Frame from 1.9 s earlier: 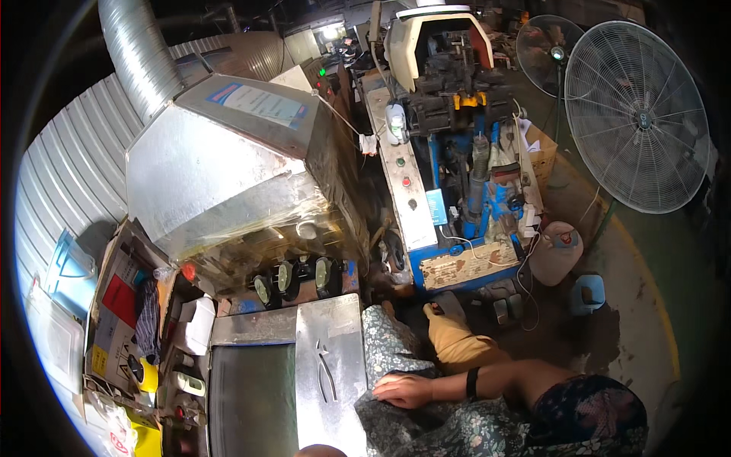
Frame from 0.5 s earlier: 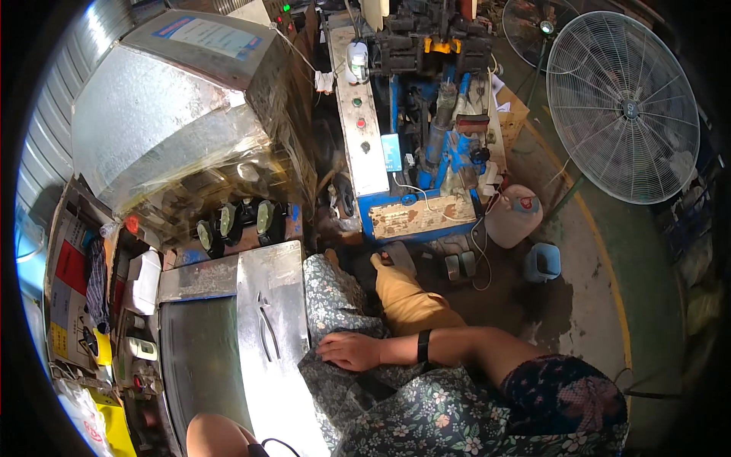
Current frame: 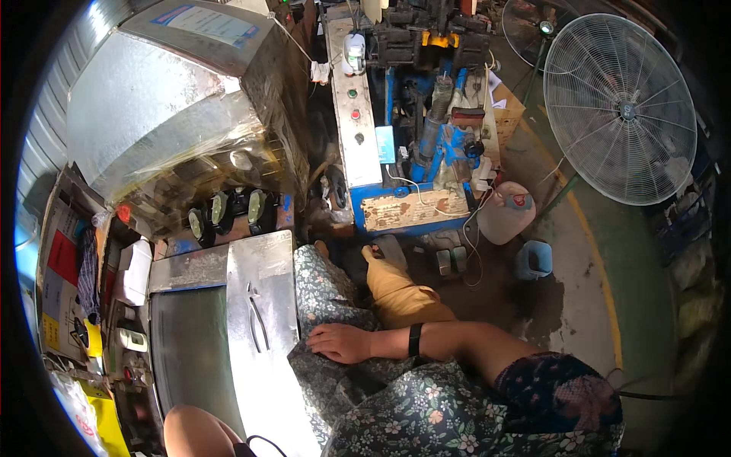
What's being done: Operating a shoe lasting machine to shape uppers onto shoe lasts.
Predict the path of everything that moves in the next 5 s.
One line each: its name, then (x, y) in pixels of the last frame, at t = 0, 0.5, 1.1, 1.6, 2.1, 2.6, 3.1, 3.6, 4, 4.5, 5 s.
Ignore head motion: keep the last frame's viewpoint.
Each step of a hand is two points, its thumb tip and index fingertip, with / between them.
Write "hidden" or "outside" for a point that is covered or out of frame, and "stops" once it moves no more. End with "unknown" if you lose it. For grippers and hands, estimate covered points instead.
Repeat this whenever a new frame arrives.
left hand: outside outside outside outside outside outside (409, 449)/(443, 444) (272, 402)/(256, 391) outside outside outside
right hand: (325, 354)/(315, 352) (323, 354)/(313, 352) (324, 355)/(315, 353) (324, 354)/(314, 352) (325, 354)/(315, 353) (326, 355)/(311, 351) (324, 355)/(316, 354) (336, 345)/(326, 345) (335, 344)/(327, 343) (335, 340)/(327, 340) (307, 352)/(296, 348)

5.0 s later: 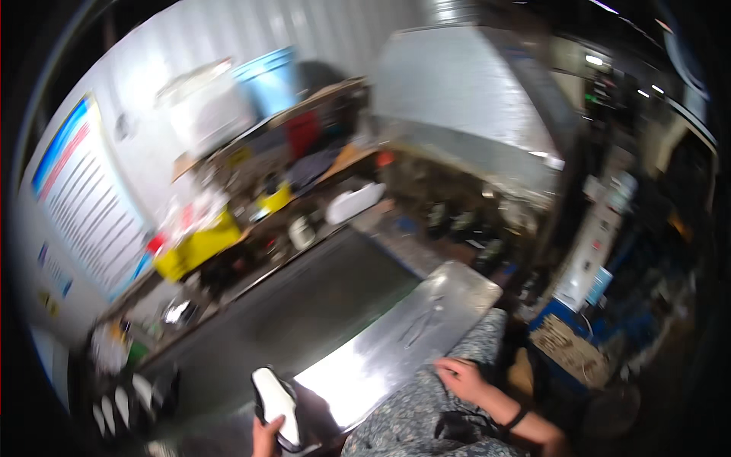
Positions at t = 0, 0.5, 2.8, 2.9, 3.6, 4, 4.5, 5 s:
black leather shoe on a last: (278, 408) (488, 393) (481, 381) (481, 383) (466, 363) (475, 366) (477, 357) (511, 361)
left hand: (284, 417)/(274, 401) (487, 375)/(480, 332) (479, 358)/(478, 343) (479, 359)/(479, 343) (465, 336)/(453, 342) (465, 360)/(457, 352) (452, 343)/(465, 345) (467, 353)/(477, 350)
right hand: (440, 371)/(435, 363) (494, 344)/(497, 332) (487, 375)/(484, 379) (489, 376)/(481, 381) (469, 357)/(484, 353) (481, 363)/(486, 356) (514, 348)/(489, 342) (537, 371)/(501, 369)

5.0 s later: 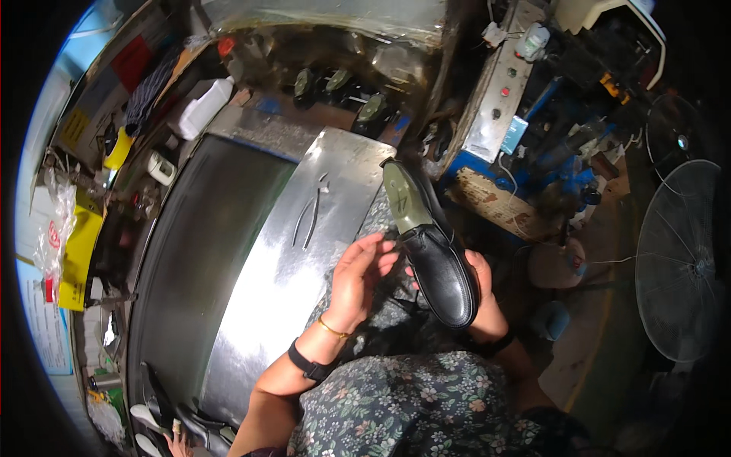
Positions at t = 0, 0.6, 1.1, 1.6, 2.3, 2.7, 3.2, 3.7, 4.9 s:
black leather shoe on a last: (428, 242) (413, 250) (401, 255) (399, 288) (424, 255) (410, 263) (397, 268) (402, 271) (437, 267)
left hand: (369, 245)/(381, 236) (392, 227)/(420, 226) (373, 231)/(412, 236) (379, 242)/(418, 263) (412, 238)/(409, 225) (391, 230)/(406, 227) (380, 239)/(393, 243) (378, 229)/(395, 233) (457, 388)/(477, 336)
right hand: (467, 248)/(420, 253) (451, 277)/(437, 235) (428, 268)/(420, 244) (418, 294)/(421, 263) (449, 233)/(442, 225) (459, 260)/(453, 240) (408, 245)/(405, 239) (413, 235)/(402, 234) (491, 291)/(445, 253)

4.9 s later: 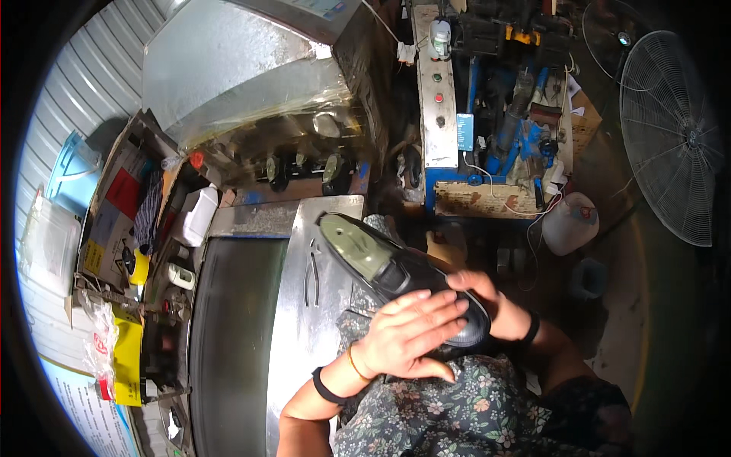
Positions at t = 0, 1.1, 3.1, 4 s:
black leather shoe on a last: (397, 278) (392, 204) hidden (514, 66)
black leather shoe on a last: hidden hidden outside (396, 292)
left hand: (458, 376)/(457, 323) (387, 248)/(379, 235) outside (370, 250)/(367, 231)
right hand: (453, 279)/(408, 264) (431, 296)/(428, 236) (468, 164)/(463, 145) (379, 246)/(377, 235)

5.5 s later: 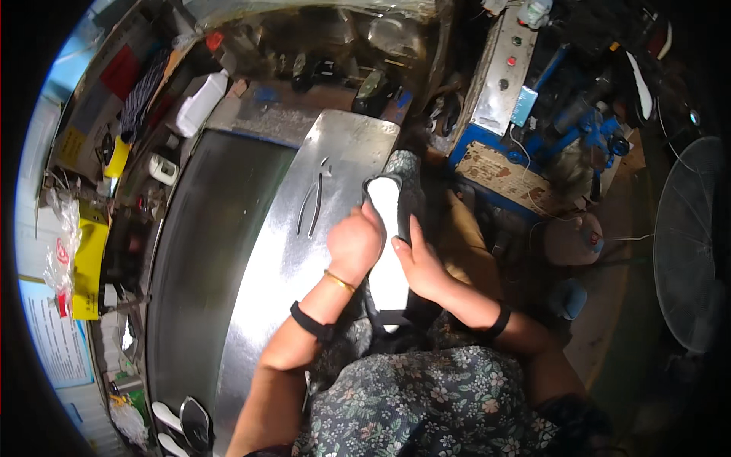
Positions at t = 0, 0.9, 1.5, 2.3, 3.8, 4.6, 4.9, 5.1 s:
black leather shoe on a last: (636, 86) (636, 86) (628, 110) (381, 229) (318, 86) stops
black leather shoe on a last: (387, 251) (300, 219) (312, 228) (312, 228) (630, 97) hidden hidden hidden
left hand: (369, 204)/(360, 218) (318, 279)/(277, 248) (392, 266)/(392, 248) (286, 265)/(278, 253) (374, 278)/(372, 263) (274, 323)/(260, 312) (207, 407)/(205, 425) (207, 439)/(221, 455)
right hand: (393, 241)/(408, 221) (494, 135)/(486, 128) (597, 157)/(628, 133) (459, 222)/(426, 220) (615, 128)/(624, 100) unknown

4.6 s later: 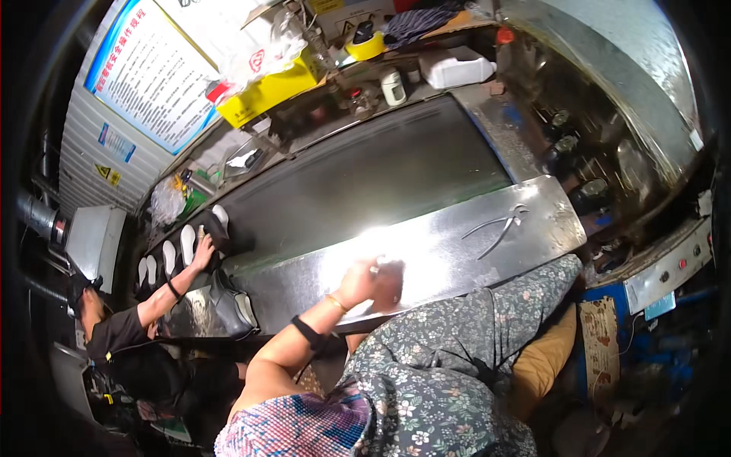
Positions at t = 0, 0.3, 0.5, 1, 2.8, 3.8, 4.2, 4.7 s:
black leather shoe on a last: (233, 306) (230, 292) (234, 309) (253, 271) (532, 331) (527, 337) (518, 310) (529, 310)
left hand: (386, 274)/(385, 257) (253, 262)/(233, 268) (219, 275)/(211, 293) (267, 294)/(237, 271) (545, 314)/(564, 280) (550, 294)/(560, 283) (548, 272)/(528, 273) (510, 305)/(495, 297)

